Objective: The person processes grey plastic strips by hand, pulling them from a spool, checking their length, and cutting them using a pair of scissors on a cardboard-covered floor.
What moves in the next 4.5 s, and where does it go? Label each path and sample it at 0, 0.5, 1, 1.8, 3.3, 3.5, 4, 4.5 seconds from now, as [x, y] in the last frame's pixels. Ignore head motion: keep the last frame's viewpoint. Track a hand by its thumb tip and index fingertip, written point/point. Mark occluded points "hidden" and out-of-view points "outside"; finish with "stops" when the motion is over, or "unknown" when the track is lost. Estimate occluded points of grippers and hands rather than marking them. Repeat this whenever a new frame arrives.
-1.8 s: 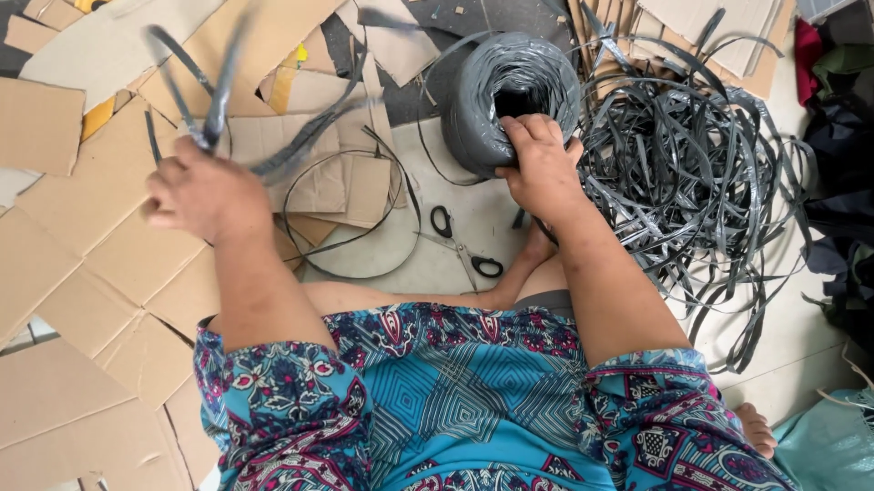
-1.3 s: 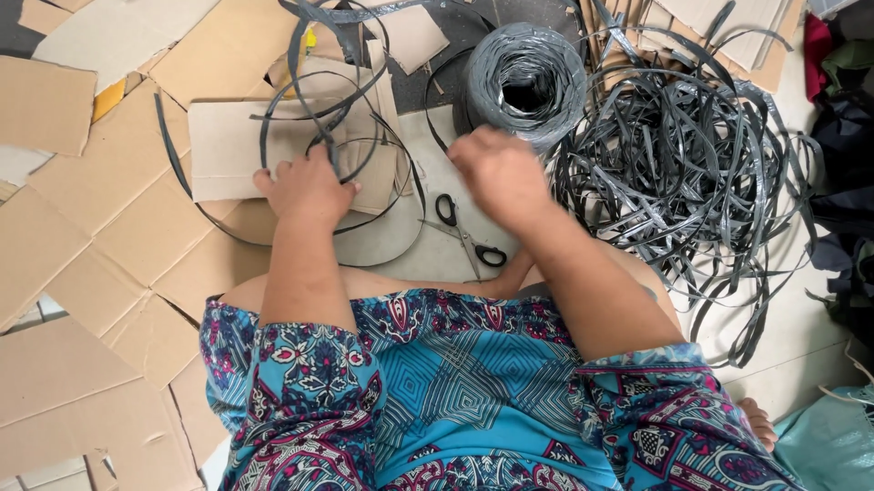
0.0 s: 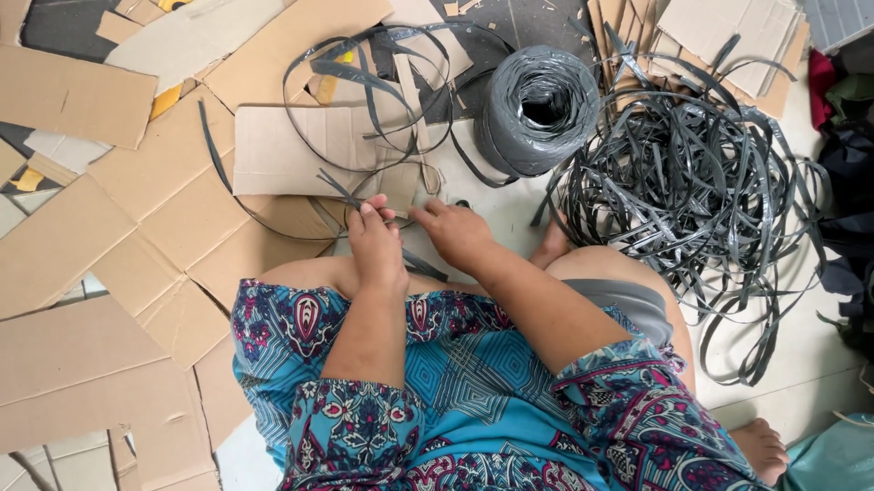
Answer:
long grey plastic strip lengths: [382, 218] [376, 220] [407, 223] [393, 237] [445, 198] [450, 199] [477, 212] [486, 211]
left hand: [364, 208]/[385, 200] [367, 212]/[386, 206] [378, 196]/[397, 199] [343, 220]/[360, 215] [432, 199]/[448, 206] [439, 202]/[448, 219] [473, 215]/[497, 221] [488, 225]/[502, 224]
right hand: [437, 229]/[416, 215] [414, 173]/[406, 146] [496, 171]/[478, 144] [526, 190]/[495, 163] [479, 204]/[452, 187] [524, 170]/[535, 148] [487, 198]/[481, 186] [491, 190]/[491, 168]

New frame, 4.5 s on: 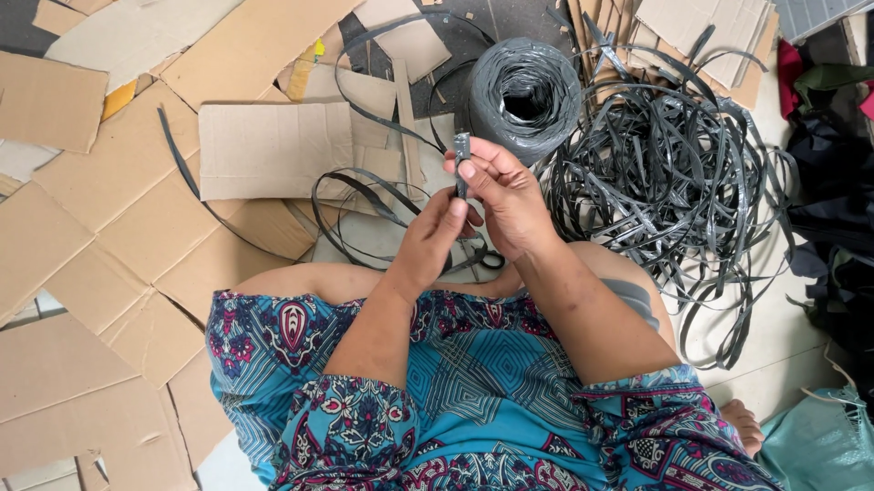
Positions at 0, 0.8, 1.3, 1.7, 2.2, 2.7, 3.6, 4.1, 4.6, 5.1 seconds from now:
black-handled scissors: [475, 251] [475, 251] [475, 251] [475, 251] [475, 251] [475, 251] [475, 251] [475, 251] [464, 239] [459, 233]
long grey plastic strip lengths: [460, 188] [322, 208] [414, 190] [436, 185] [351, 164] [439, 201] [327, 198] [344, 182] [280, 225] [265, 239]
left hand: [461, 201]/[476, 200] [164, 186]/[181, 178] [221, 179]/[160, 180] [433, 191]/[440, 140] [151, 203]/[153, 210] [423, 191]/[443, 151] [314, 201]/[326, 190] [282, 191]/[298, 162] [444, 172]/[431, 172] [345, 147]/[367, 169]
right hand: [463, 164]/[463, 142] [504, 198]/[494, 190] [556, 136]/[538, 145] [471, 190]/[469, 183] [572, 164]/[559, 176] [446, 207]/[446, 206] [435, 220]/[424, 138] [483, 177]/[477, 199] [447, 192]/[458, 196] [489, 249]/[495, 248]

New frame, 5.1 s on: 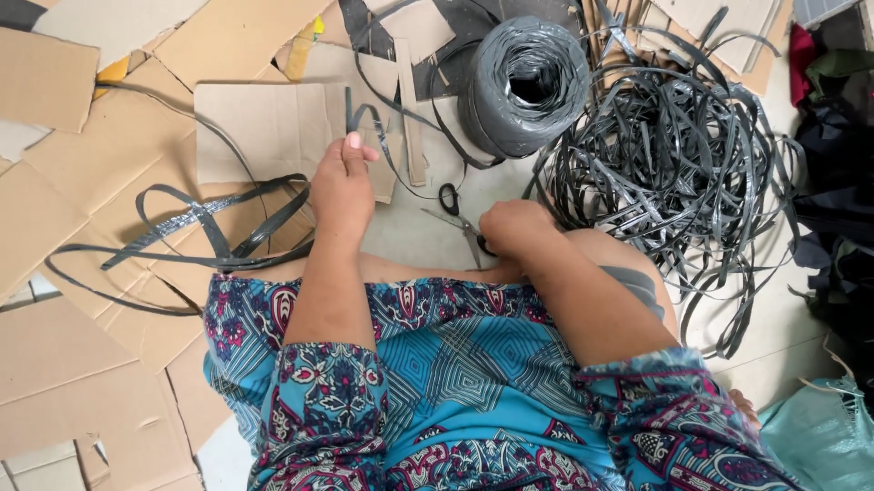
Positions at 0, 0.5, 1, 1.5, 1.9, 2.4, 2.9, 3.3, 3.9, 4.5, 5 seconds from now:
black-handled scissors: [466, 226] [474, 231] [421, 170] [452, 170] [516, 133] [480, 154] [440, 152] [421, 154] [451, 155] [493, 147] [544, 116]
long grey plastic strip lengths: [266, 229] [252, 248] [258, 234] [257, 228] [271, 228] [258, 219] [244, 215] [237, 203] [234, 205] [256, 191] [244, 198]
left hand: [349, 136]/[372, 159] [352, 139]/[373, 151] [409, 141]/[431, 151] [396, 146]/[417, 143] [445, 190]/[454, 205] [357, 158]/[379, 168] [417, 154]/[410, 151] [379, 143]/[378, 147] [343, 146]/[330, 163] [446, 188]/[456, 206] [414, 174]/[429, 184]
right hand: [494, 242]/[500, 241] [495, 231]/[487, 233] [444, 212]/[435, 193] [450, 194]/[442, 169] [472, 165]/[466, 144] [465, 187]/[468, 164] [448, 195]/[482, 157] [437, 190]/[466, 148] [475, 188]/[492, 140] [477, 169]/[455, 186] [506, 137]/[505, 135]

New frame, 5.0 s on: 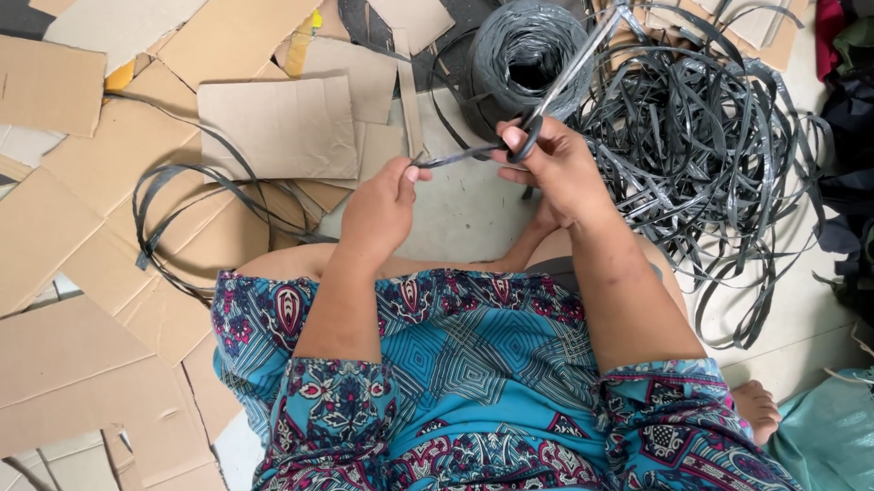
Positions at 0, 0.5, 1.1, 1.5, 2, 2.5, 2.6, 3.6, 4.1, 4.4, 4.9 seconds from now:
black-handled scissors: [542, 109] [473, 195] [457, 192] [454, 190] [452, 195] [447, 223] stops
left hand: [413, 172]/[430, 182] [388, 153]/[412, 154] [429, 173]/[442, 184] [422, 171]/[437, 181] [397, 164]/[418, 174] [401, 188]/[402, 186] [403, 201]/[403, 198] [414, 172]/[419, 168] [410, 166]/[426, 164] [386, 176]/[382, 170] [417, 153]/[416, 118]
right hand: [504, 132]/[504, 129] [485, 234]/[487, 222] [459, 222]/[477, 228] [454, 226]/[477, 229] [446, 219]/[464, 230] [473, 231]/[475, 207] [476, 227]/[472, 204] [465, 218]/[459, 200] [451, 154]/[454, 160] [448, 179]/[456, 177] [438, 180]/[444, 176]

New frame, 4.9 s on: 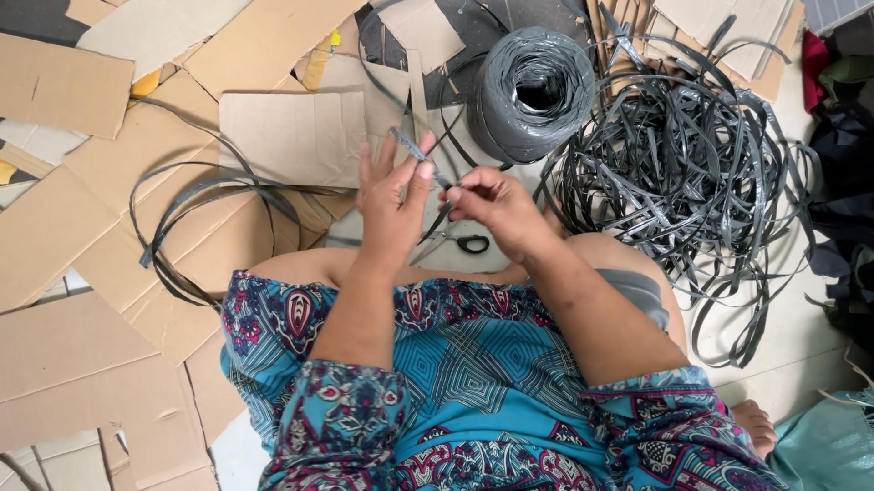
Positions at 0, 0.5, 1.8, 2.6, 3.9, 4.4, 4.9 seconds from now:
grey plastic strip spool: [531, 94] [531, 94] [526, 90] [552, 85] [567, 83] stops
long grey plastic strip lengths: [259, 194] [262, 192] [293, 208] [327, 140] [396, 211] [354, 196] [343, 157]
pale creased cardboard rectangle: [292, 139] [292, 139] [292, 139] [264, 121] [229, 134] stops
left hand: [428, 167]/[428, 134] [452, 192]/[460, 202] [393, 212]/[372, 178] [406, 162]/[396, 159] [486, 216]/[485, 223] [392, 141]/[415, 160] [327, 142]/[357, 153]
right hand: [445, 194]/[451, 190] [466, 172]/[468, 163] [498, 134]/[499, 129] [525, 121]/[524, 118] [611, 38]/[603, 40] [471, 136]/[522, 63] [428, 199]/[432, 199]

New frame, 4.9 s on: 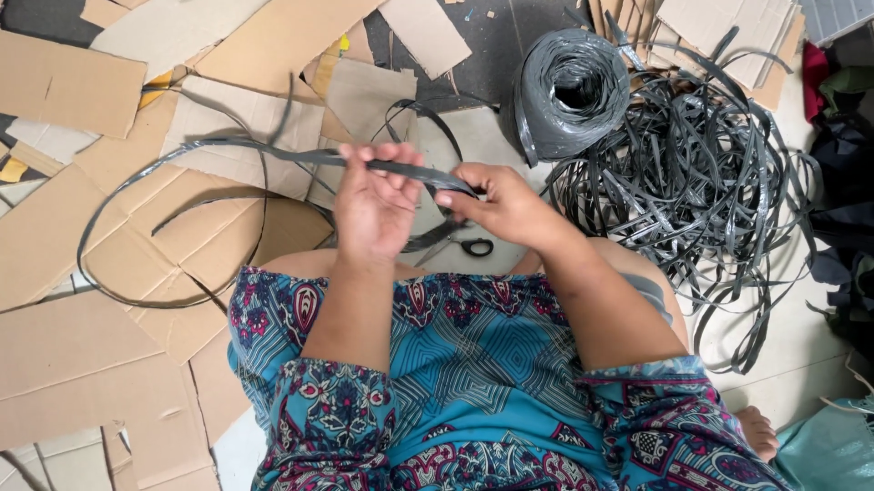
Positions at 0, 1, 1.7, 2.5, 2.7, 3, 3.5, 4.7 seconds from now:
black-handled scissors: [452, 239] [452, 239] [452, 239] [452, 239] [452, 239] [452, 239] [459, 244] [506, 153]
long grey plastic strip lengths: [355, 161] [378, 149] [359, 133] [347, 184] [278, 248] [257, 244] [214, 244] [202, 240]
left hand: [340, 147]/[368, 158] [443, 165]/[461, 141] [259, 145]/[302, 160] [331, 200]/[338, 188] [438, 244]/[416, 148] [432, 215]/[440, 207] [425, 176]/[438, 187] [436, 170]/[436, 173]
right hand: [436, 203]/[441, 204] [446, 185]/[440, 189] [528, 138]/[517, 159] [500, 188]/[511, 196] [482, 201]/[481, 212] [449, 191]/[463, 162] [481, 262]/[469, 223] [484, 193]/[485, 173]

